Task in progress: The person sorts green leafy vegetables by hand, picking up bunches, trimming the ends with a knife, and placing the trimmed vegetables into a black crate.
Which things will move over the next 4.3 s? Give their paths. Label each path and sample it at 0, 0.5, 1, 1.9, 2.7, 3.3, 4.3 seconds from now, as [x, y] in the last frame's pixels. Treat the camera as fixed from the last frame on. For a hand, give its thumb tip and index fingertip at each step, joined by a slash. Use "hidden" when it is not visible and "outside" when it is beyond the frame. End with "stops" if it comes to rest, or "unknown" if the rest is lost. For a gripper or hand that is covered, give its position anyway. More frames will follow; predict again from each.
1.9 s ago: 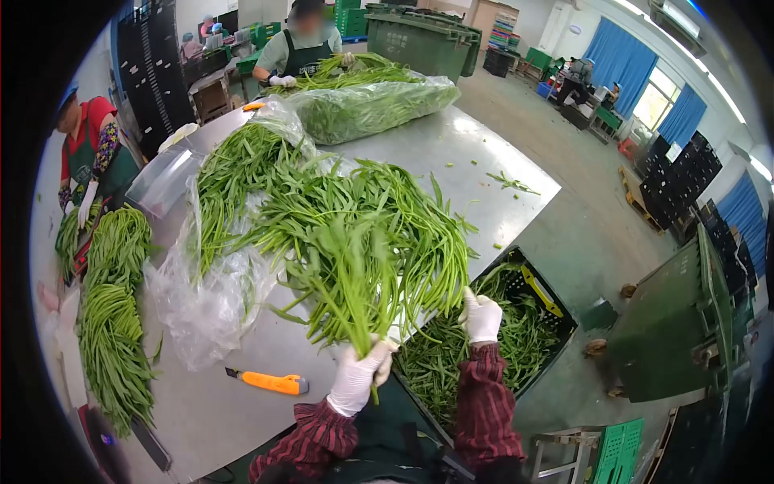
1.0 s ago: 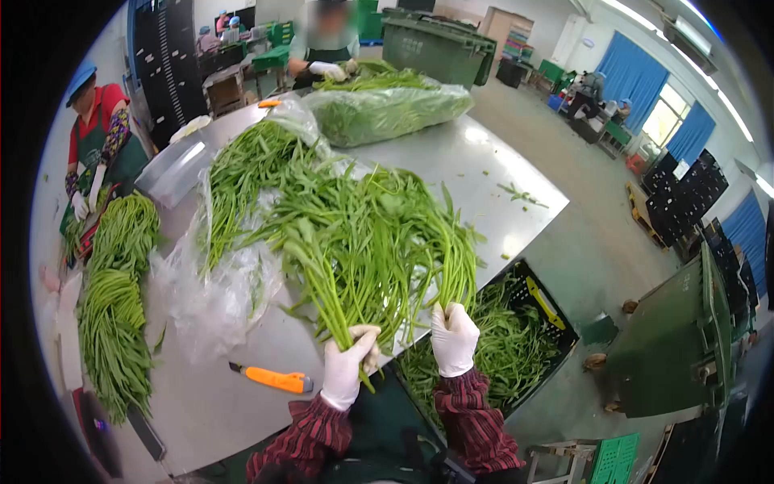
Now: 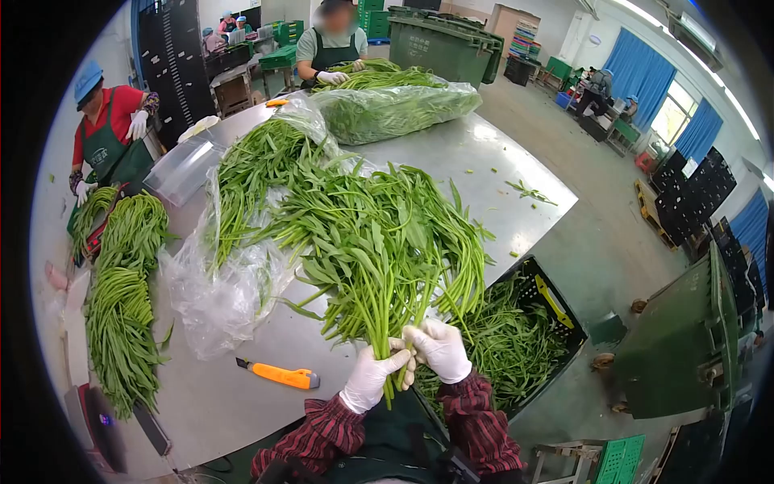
bunch of green leafy stems: [375, 296] [385, 296] [310, 267] [317, 285] [394, 290] [329, 277] [329, 298]
left hand: [406, 353]/[411, 353] [412, 356]/[413, 360] [358, 321]/[361, 324] [366, 330]/[369, 330] [424, 350]/[426, 348] [375, 333]/[373, 334] [377, 326]/[387, 325]
right hand: [413, 328]/[411, 332] [419, 325]/[418, 335] [465, 316]/[473, 326] [452, 265]/[460, 273] [432, 324]/[427, 327] [462, 300]/[465, 316] [448, 344]/[456, 344]

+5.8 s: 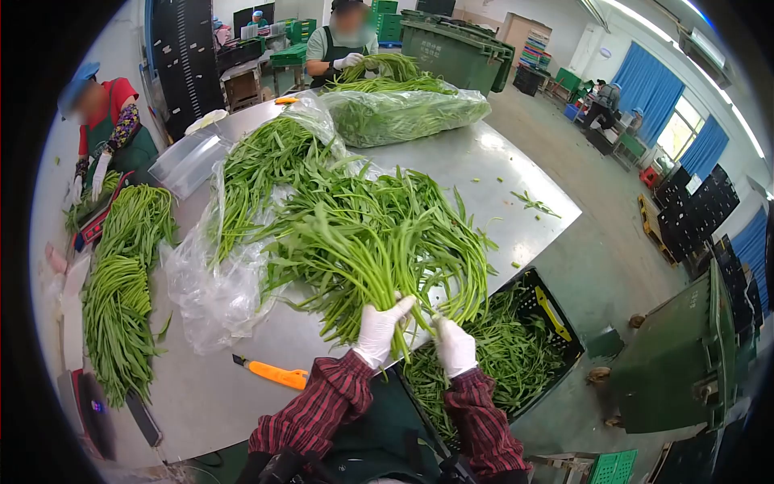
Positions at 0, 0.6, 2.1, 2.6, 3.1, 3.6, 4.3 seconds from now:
bunch of green leafy stems: [363, 266] [353, 286] [346, 291] [355, 294] [364, 301] [329, 298] [325, 296]
left hand: [409, 300]/[407, 299] [396, 328]/[399, 329] [405, 330]/[407, 326] [408, 347]/[403, 337] [407, 352]/[407, 343] [368, 328]/[372, 323] [369, 330]/[370, 326]
right hand: [433, 328]/[438, 322] [459, 318]/[455, 331] [428, 348]/[434, 350] [412, 356]/[414, 347] [433, 348]/[430, 350] [467, 307]/[480, 323] [497, 319]/[506, 333]

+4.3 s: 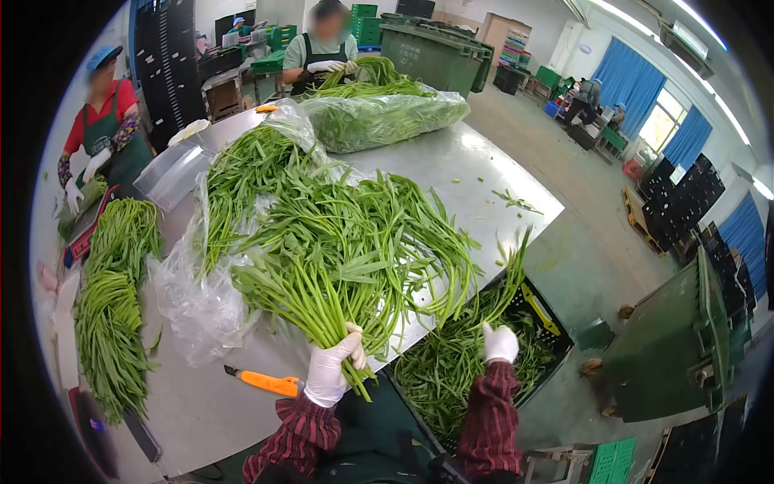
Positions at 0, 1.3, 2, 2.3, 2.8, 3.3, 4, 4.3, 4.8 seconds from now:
bunch of green leafy stems: [311, 302] [350, 310] [361, 315] [363, 310] [329, 307] [328, 309] [344, 320] [353, 315] [313, 310]
left hand: [356, 334]/[357, 331] [399, 364]/[396, 348] [406, 375]/[410, 363] [409, 377]/[411, 370] [385, 358]/[385, 350] [381, 353]/[380, 345] [384, 361]/[391, 354] [390, 359]/[395, 355] [369, 346]/[367, 333]
right hand: [484, 317]/[493, 331] [398, 339]/[404, 345] [418, 338]/[412, 341] [440, 335]/[441, 339] [452, 297]/[463, 312] [465, 314]/[460, 318] [411, 335]/[404, 321] [397, 338]/[400, 346] [456, 305]/[452, 324]

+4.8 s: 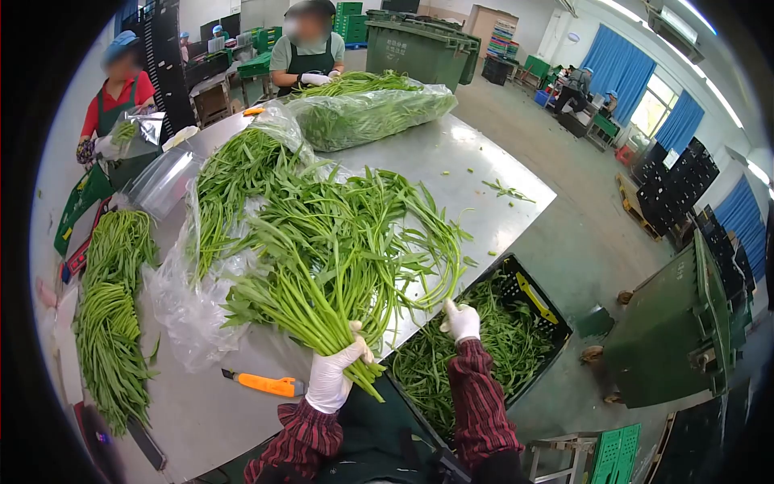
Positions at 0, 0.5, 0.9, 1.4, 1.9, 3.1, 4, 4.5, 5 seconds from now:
bunch of green leafy stems: [302, 309] [319, 311] [334, 315] [316, 306] [264, 307] [267, 307] [278, 308] [297, 309] [306, 307]
left hand: [360, 343]/[357, 329] [379, 341]/[376, 336] [377, 350]/[380, 344] [355, 346]/[357, 339] [309, 334]/[310, 326] [326, 335]/[324, 327] [342, 338]/[337, 326] [353, 335]/[353, 325] [364, 338]/[361, 326]
right hand: [449, 298]/[446, 317] [411, 360]/[418, 366] [401, 341]/[402, 324] [403, 321]/[409, 321] [448, 288]/[453, 292] [418, 280]/[431, 275] [429, 294]/[428, 295] [409, 323]/[417, 320] [410, 325]/[407, 329]

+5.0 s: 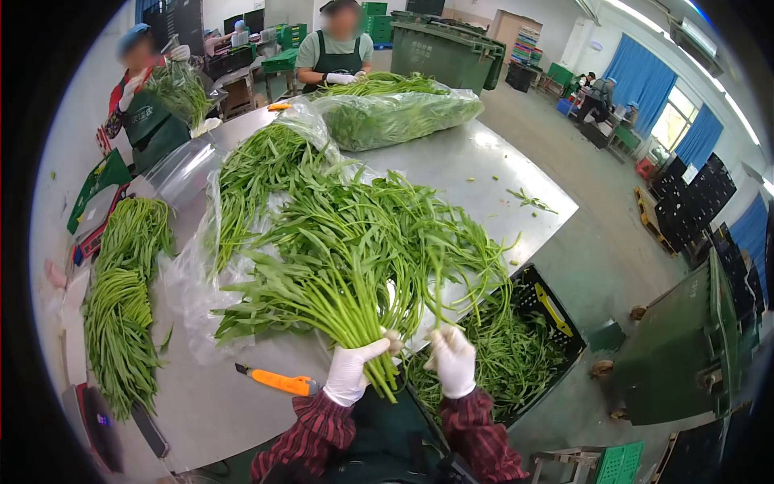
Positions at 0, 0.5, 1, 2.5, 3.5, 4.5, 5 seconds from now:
bunch of green leafy stems: [329, 309] [348, 309] [355, 309] [341, 313] [305, 299] [314, 308] [354, 312]
left hand: [386, 343]/[384, 330] [400, 361]/[395, 338] [389, 361]/[398, 349] [381, 351]/[380, 337] [352, 338]/[349, 325] [363, 343]/[358, 324] [409, 352]/[404, 336]
right hand: [433, 332]/[429, 335] [402, 353]/[409, 351] [408, 341]/[397, 331] [444, 336]/[452, 324] [511, 289]/[514, 292] [475, 306]/[479, 315] [423, 349]/[430, 351]

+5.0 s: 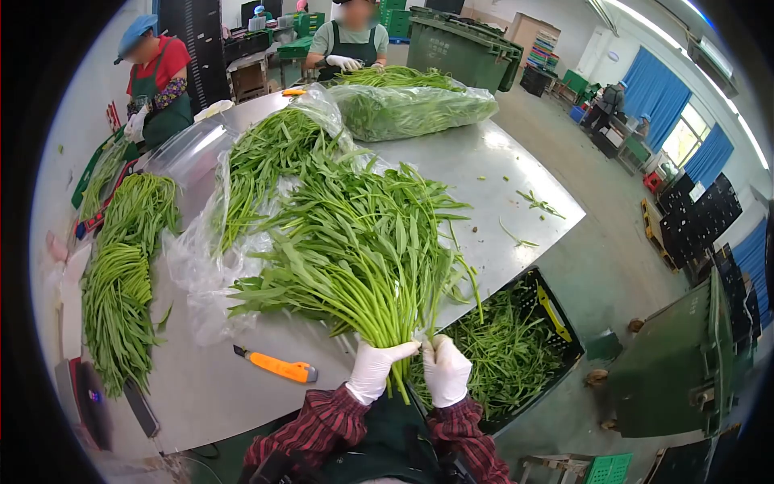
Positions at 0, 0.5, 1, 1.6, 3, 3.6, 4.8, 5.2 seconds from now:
bunch of green leafy stems: [360, 300] [376, 286] [358, 287] [370, 296] [278, 271] [312, 282] [292, 285] [299, 284]
left hand: [413, 344]/[409, 327] [423, 340]/[417, 319] [398, 333]/[396, 314] [400, 347]/[411, 328] [340, 313]/[330, 285] [370, 321]/[365, 304] [342, 319]/[335, 299] [355, 321]/[349, 303]
right hand: [427, 342]/[434, 344] [423, 352]/[432, 350] [469, 341]/[474, 350] [415, 359]/[408, 369] [406, 319]/[408, 326] [439, 318]/[442, 321] [393, 302]/[402, 318] [457, 297]/[464, 302]

